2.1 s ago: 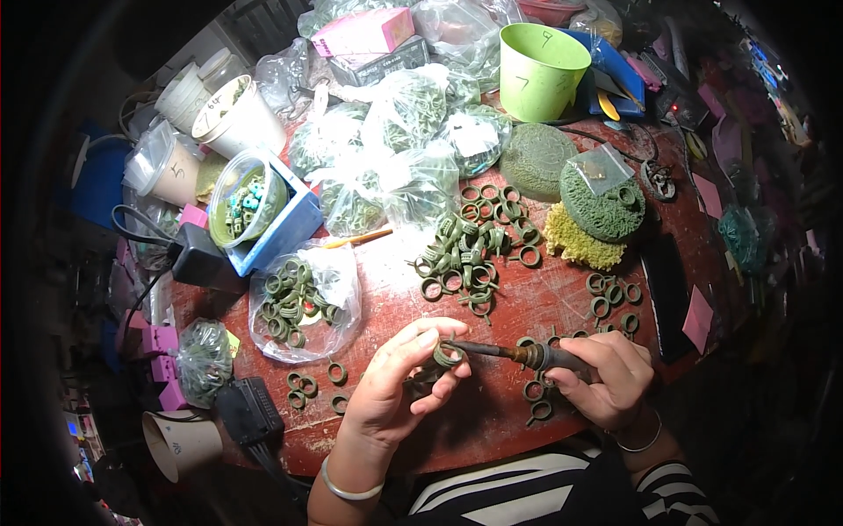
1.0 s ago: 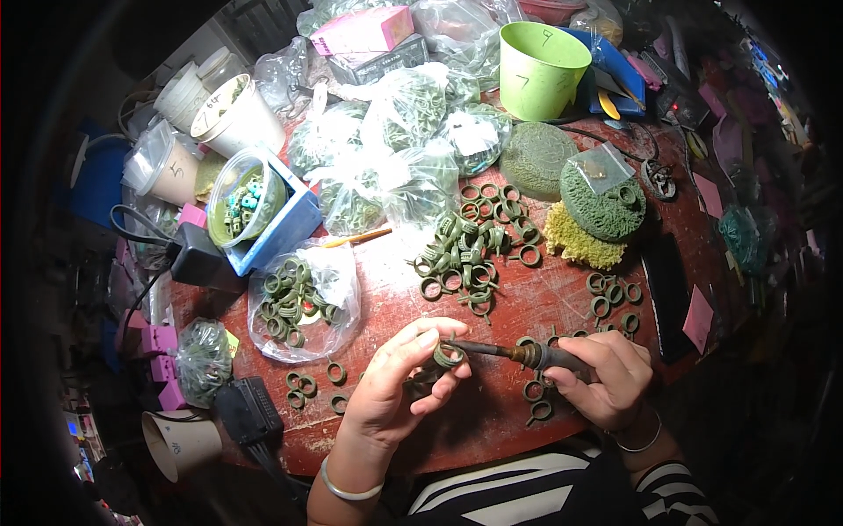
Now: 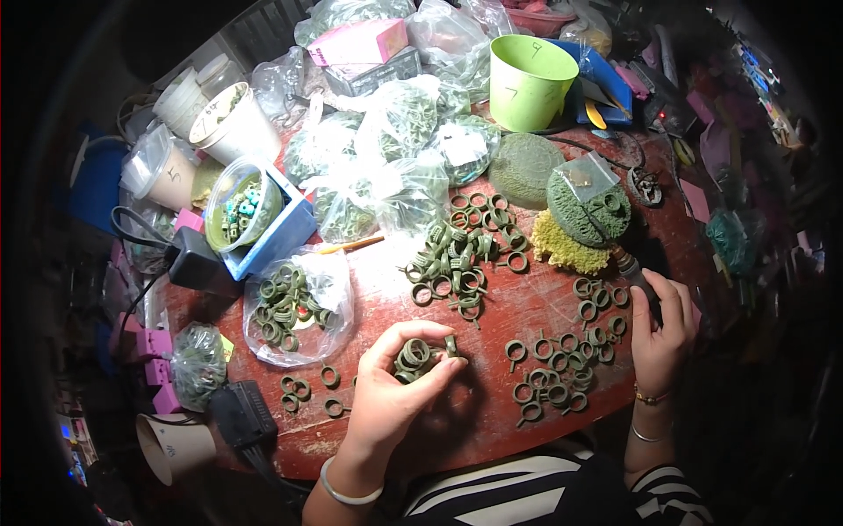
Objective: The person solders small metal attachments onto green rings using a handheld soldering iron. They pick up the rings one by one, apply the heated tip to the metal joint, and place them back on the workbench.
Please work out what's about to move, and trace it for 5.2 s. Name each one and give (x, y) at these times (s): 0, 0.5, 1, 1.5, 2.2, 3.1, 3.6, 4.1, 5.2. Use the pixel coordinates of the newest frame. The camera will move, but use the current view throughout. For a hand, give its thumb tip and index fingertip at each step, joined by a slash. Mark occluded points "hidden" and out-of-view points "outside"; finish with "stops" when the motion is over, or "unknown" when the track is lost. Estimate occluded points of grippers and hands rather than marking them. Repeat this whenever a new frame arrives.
soldering iron: (632, 270) (626, 273) (626, 273) (625, 273) (630, 273) (540, 363) stops
right hand: (640, 288)/(649, 270) (637, 295)/(647, 277) (632, 297)/(647, 278) (632, 297)/(647, 278) (638, 296)/(651, 280) (555, 378)/(567, 349) stops

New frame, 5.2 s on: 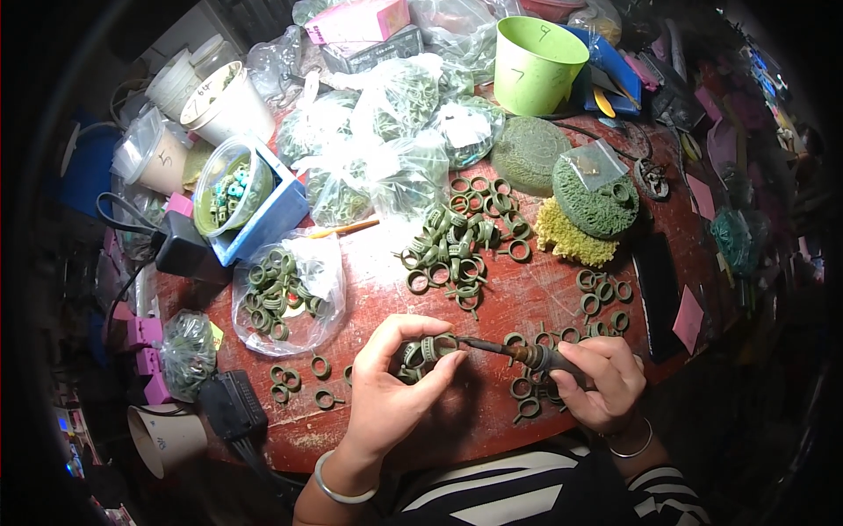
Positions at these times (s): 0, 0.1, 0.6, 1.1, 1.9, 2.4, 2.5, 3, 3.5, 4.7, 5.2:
soldering iron: (539, 358) (539, 358) (541, 358) (558, 356) (545, 354) (538, 354) (538, 354) (538, 354) (538, 354) (608, 290) (638, 266)
green ring: (444, 346) (444, 345) (443, 345) (445, 342) (450, 346) (450, 345) (450, 345) (451, 346) (452, 346) (444, 349) (455, 360)
bunch of green rings: (414, 358) (414, 357) (413, 358) (416, 355) (422, 378) (422, 379) (422, 379) (423, 379) (424, 379) (416, 375) (424, 363)
left hand: (456, 358)/(441, 328) (457, 358)/(442, 328) (457, 359)/(443, 329) (456, 359)/(448, 327) (421, 329)/(458, 341) (420, 328)/(452, 345) (421, 328)/(452, 345) (421, 327)/(448, 345) (421, 328)/(449, 345) (420, 341)/(448, 345) (433, 355)/(442, 351)

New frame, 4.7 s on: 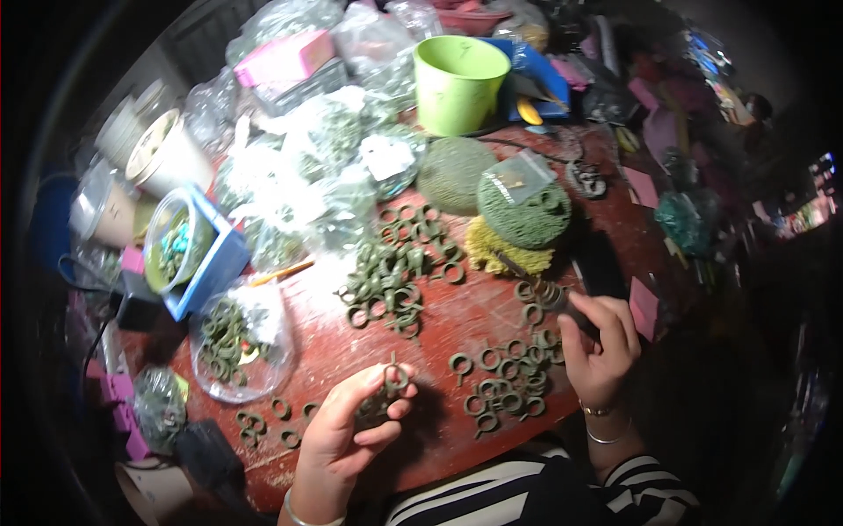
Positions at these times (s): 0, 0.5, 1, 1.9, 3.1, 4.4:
soldering iron: (552, 297) (581, 269) (579, 268) (592, 271) (489, 375) (489, 374)
green ring: (395, 377) (407, 387) stops
left hand: (371, 373)/(399, 373) (384, 385)/(393, 380) (381, 386)/(393, 390) (384, 386)/(409, 373) (374, 377)/(404, 382) (373, 377)/(405, 383)
right hand: (561, 321)/(575, 299) (589, 291)/(603, 275) (586, 289)/(601, 273) (595, 292)/(610, 277) (507, 388)/(514, 359) (507, 388)/(516, 358)

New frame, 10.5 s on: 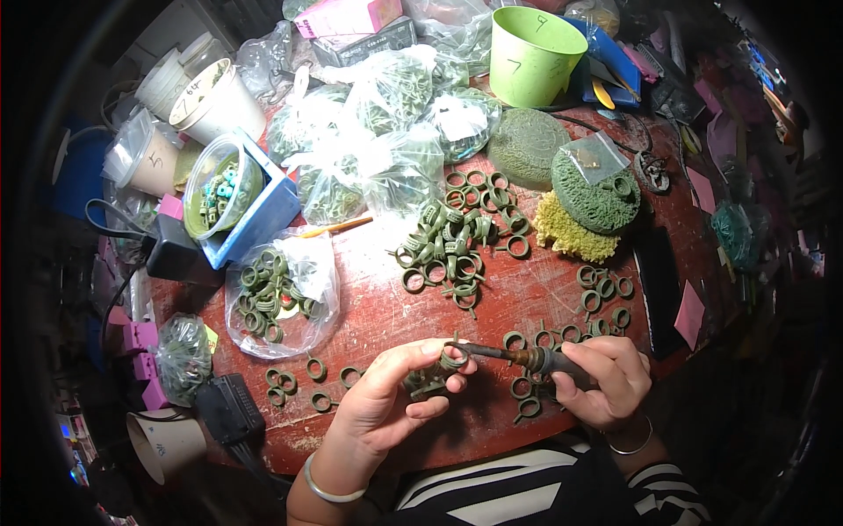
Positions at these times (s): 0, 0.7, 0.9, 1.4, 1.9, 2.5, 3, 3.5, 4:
bunch of green rings: (424, 381) (425, 382) (425, 382) (425, 381) (425, 381) (426, 381) (414, 361) (417, 364) (397, 372)
left hand: (422, 350)/(457, 350) (422, 350)/(456, 351) (422, 351)/(457, 351) (424, 350)/(456, 350) (424, 350)/(458, 348) (424, 350)/(458, 348) (448, 358)/(457, 340) (451, 358)/(446, 334) (434, 369)/(425, 343)

